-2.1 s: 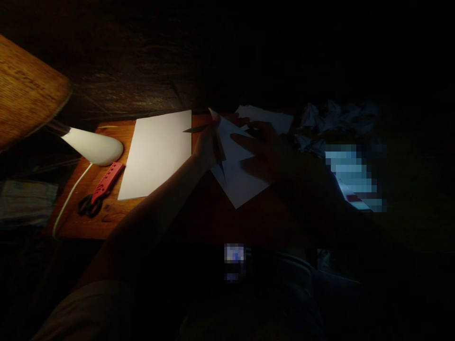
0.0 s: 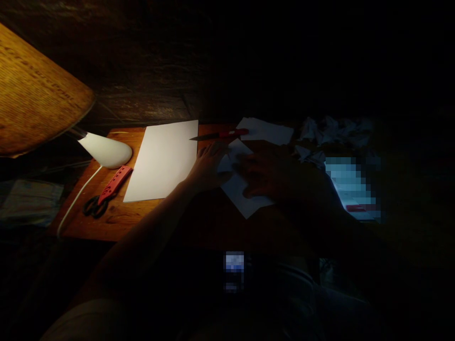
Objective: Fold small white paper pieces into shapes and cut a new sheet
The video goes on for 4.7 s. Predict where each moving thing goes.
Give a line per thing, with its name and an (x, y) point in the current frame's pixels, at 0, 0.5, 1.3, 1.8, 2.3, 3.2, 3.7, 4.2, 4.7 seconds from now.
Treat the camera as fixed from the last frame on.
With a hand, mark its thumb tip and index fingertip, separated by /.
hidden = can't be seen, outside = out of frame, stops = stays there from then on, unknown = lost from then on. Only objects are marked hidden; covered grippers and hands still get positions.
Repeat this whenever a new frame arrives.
left hand: (227, 174)/(231, 151) (229, 171)/(233, 152) (230, 171)/(233, 153) (230, 171)/(233, 154) (230, 171)/(233, 154) (230, 174)/(232, 154) (231, 175)/(233, 155) (232, 179)/(233, 155) (235, 184)/(233, 155)
right hand: (244, 195)/(237, 172) (244, 193)/(236, 181) (245, 195)/(238, 181) (244, 198)/(234, 179) (244, 196)/(236, 178) (246, 197)/(240, 189) (247, 197)/(239, 183) (248, 194)/(243, 190) (261, 184)/(259, 186)

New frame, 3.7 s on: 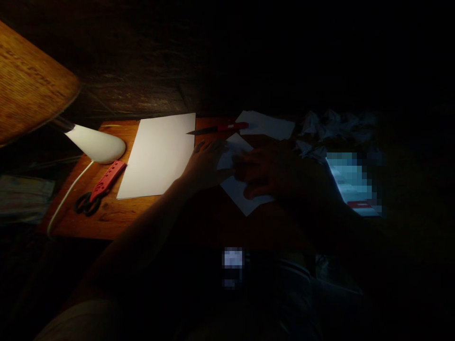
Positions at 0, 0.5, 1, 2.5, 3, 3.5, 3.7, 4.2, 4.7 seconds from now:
small white paper piece: (235, 165) (236, 165) (241, 168) (250, 173) (250, 173) (252, 174) (253, 174) stops
left hand: (230, 171)/(232, 150) (231, 175)/(232, 150) (234, 180)/(231, 150) (235, 180)/(232, 151) (236, 180)/(233, 150) (234, 179)/(250, 164) (235, 178)/(251, 177) stops
right hand: (246, 193)/(238, 180) (247, 190)/(242, 186) (261, 180)/(258, 182) (284, 168)/(282, 169) (285, 170)/(281, 168) (284, 171)/(280, 168) (284, 172)/(280, 168) (287, 176)/(283, 170) (292, 133)/(295, 137)

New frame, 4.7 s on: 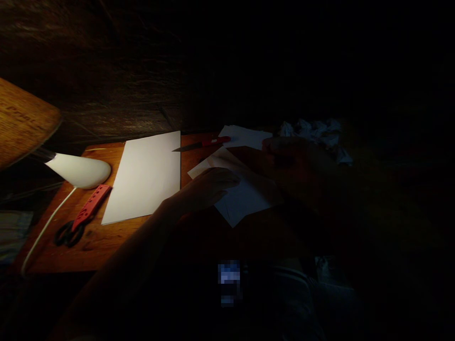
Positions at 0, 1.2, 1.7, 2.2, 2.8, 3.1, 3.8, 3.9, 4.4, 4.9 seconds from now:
left hand: (223, 190)/(238, 185) (223, 191)/(238, 185) (223, 192)/(235, 190) (228, 196)/(239, 190) (234, 191)/(238, 184) (237, 193)/(237, 188) (235, 189)/(234, 183) stops
right hand: (264, 147)/(268, 149) (260, 160)/(275, 170) (257, 211)/(248, 199) (255, 205)/(249, 197) (245, 185)/(244, 181) (254, 197)/(245, 186) (251, 184)/(249, 179) (252, 183)/(250, 178) (251, 176)/(249, 169) (255, 175)/(252, 166)

